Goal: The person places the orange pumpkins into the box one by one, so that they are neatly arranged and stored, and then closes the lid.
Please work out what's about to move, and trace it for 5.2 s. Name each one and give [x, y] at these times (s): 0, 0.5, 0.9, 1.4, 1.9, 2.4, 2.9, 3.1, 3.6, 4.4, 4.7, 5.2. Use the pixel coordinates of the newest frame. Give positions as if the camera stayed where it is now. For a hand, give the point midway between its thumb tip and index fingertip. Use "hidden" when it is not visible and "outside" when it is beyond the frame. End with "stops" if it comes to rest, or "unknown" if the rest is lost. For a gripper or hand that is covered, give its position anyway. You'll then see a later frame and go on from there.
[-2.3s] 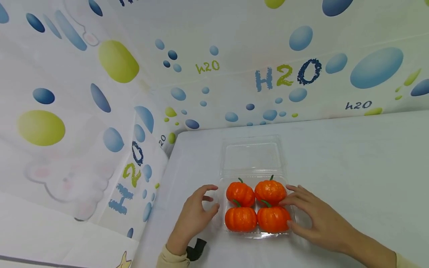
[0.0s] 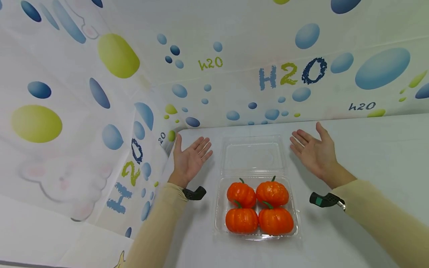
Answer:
clear plastic clamshell box lid: [253, 156] [253, 156] [253, 156] [253, 154] [252, 149] [251, 142] [250, 147] [250, 157] [252, 182] [255, 204] stops
left hand: [187, 136] [195, 146] [199, 148] [201, 148] [199, 142] [193, 136] [186, 144] [186, 152] [196, 181] [204, 199] [207, 204] [210, 218]
right hand: [302, 127] [296, 140] [294, 142] [292, 141] [292, 134] [292, 129] [296, 141] [297, 151] [295, 180] [294, 203] [296, 217] [294, 236]

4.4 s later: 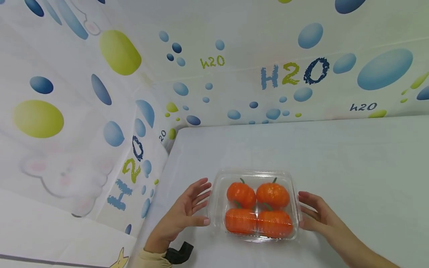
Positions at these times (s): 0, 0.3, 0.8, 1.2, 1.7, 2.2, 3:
left hand: [203, 197] [206, 203] [210, 217] [209, 232] [209, 235] [209, 235] unknown
right hand: [293, 204] [295, 217] [293, 236] [294, 246] stops

